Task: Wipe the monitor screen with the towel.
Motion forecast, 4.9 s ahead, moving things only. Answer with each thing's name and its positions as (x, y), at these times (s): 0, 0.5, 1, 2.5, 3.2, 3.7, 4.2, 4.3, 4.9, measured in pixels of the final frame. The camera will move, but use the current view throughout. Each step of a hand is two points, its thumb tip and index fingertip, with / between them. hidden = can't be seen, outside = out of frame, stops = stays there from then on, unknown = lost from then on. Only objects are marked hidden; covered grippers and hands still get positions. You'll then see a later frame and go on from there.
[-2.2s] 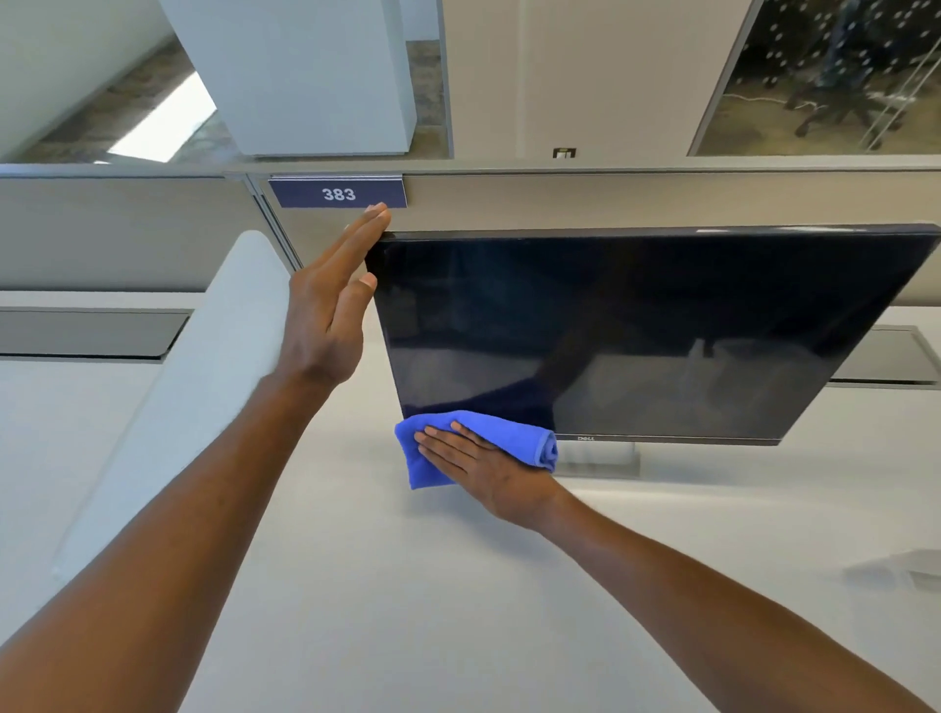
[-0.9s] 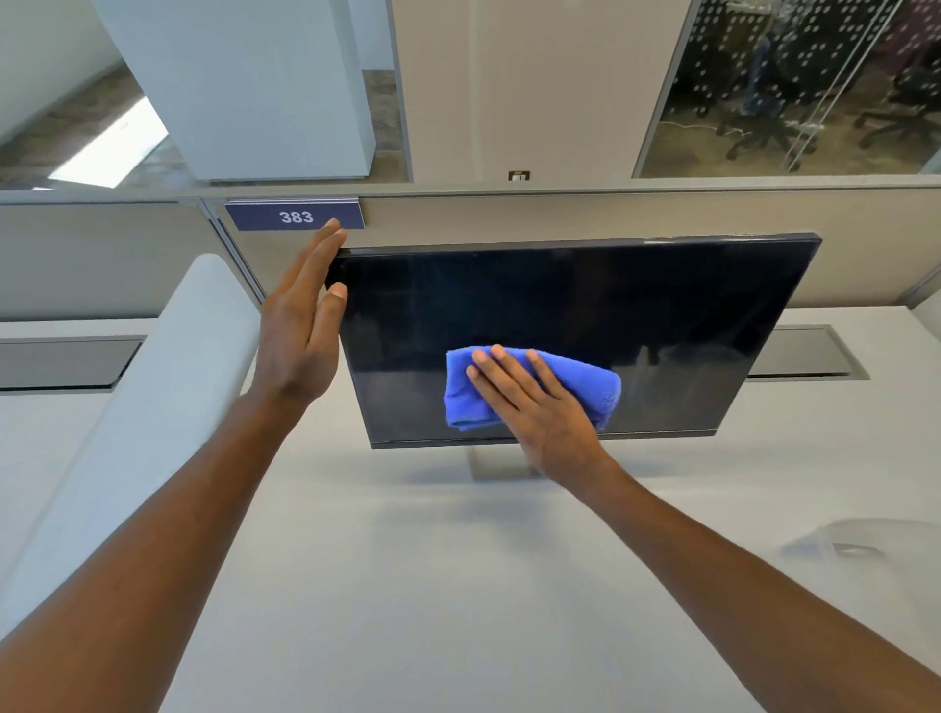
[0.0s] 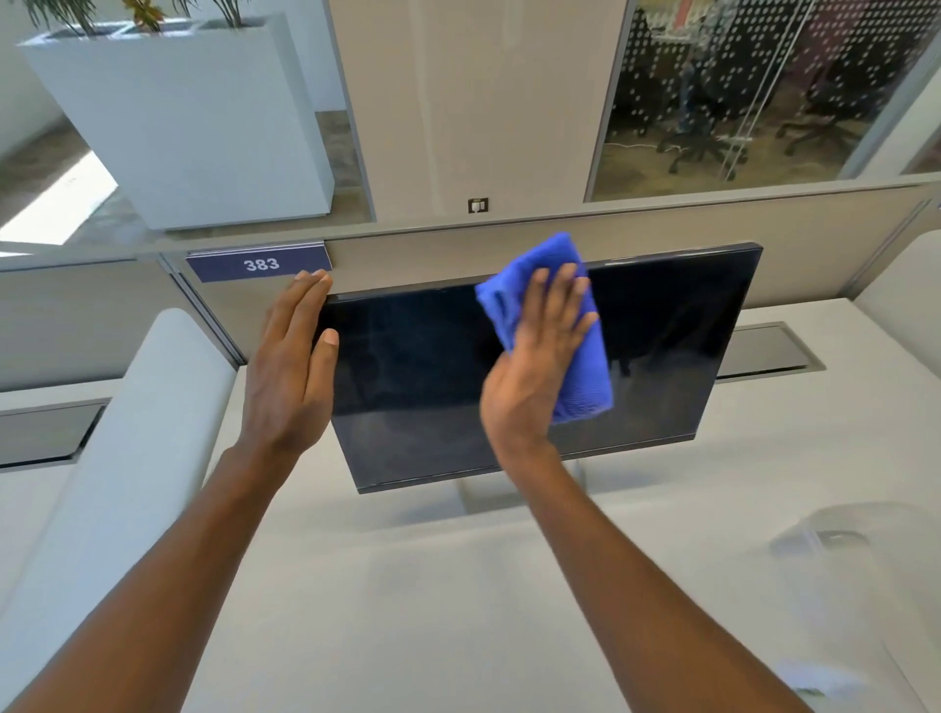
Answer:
blue microfiber towel: (547, 326) (472, 360) (701, 349) (671, 422) (384, 473) (593, 387) (551, 318) (478, 351) (680, 320)
left hand: (320, 331)/(320, 279) (303, 324)/(317, 279) (305, 325)/(320, 283) (303, 324)/(322, 286) (301, 318)/(321, 278) (300, 320)/(315, 277) (307, 326)/(321, 282) stops
right hand: (515, 349)/(551, 280) (464, 374)/(423, 330) (680, 363)/(735, 322) (632, 438)/(680, 413) (408, 441)/(417, 439) (616, 392)/(614, 419) (522, 359)/(559, 282) (466, 383)/(465, 309) (667, 345)/(668, 278)

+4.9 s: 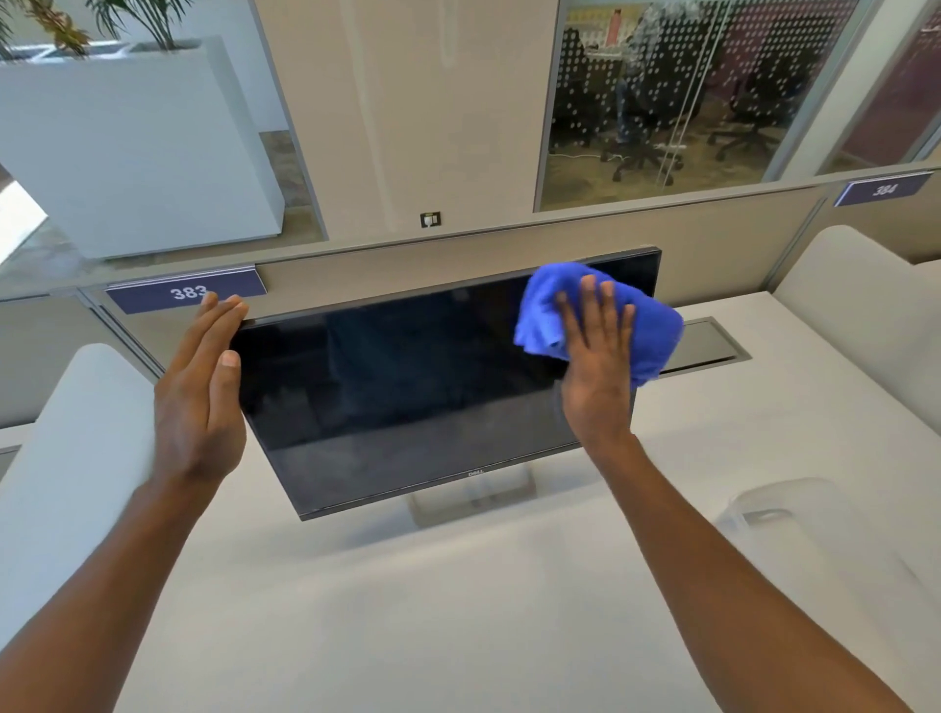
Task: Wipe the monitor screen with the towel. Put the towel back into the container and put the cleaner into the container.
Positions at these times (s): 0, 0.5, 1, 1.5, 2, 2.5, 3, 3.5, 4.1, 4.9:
blue microfiber towel: (597, 323) (580, 399) (523, 510) (557, 533) (704, 531) (858, 571) (814, 592) (794, 591) (776, 590) (817, 606)
left hand: (221, 351)/(239, 310) (222, 350)/(237, 310) (235, 347)/(232, 310) (306, 351)/(275, 300) (447, 467)/(420, 418) (572, 612)/(547, 559) (586, 673)/(553, 611) stops
right hand: (590, 347)/(580, 285) (547, 434)/(585, 373) (541, 506)/(526, 482) (564, 505)/(565, 475) (706, 514)/(686, 482) (866, 559)/(827, 527) (809, 581)/(781, 559) (782, 582)/(793, 547) (776, 587)/(778, 543) (768, 673)/(761, 629)

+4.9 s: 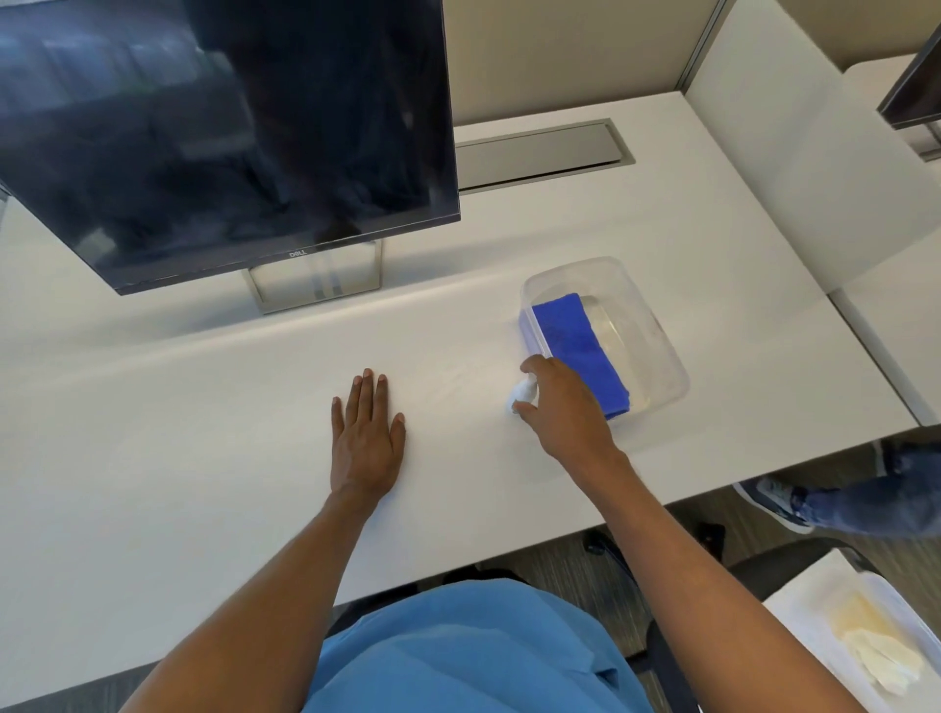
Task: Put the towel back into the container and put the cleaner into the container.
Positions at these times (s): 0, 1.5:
small white cleaner bottle: (525, 393) (649, 383)
right hand: (520, 400)/(526, 372) (665, 383)/(669, 367)

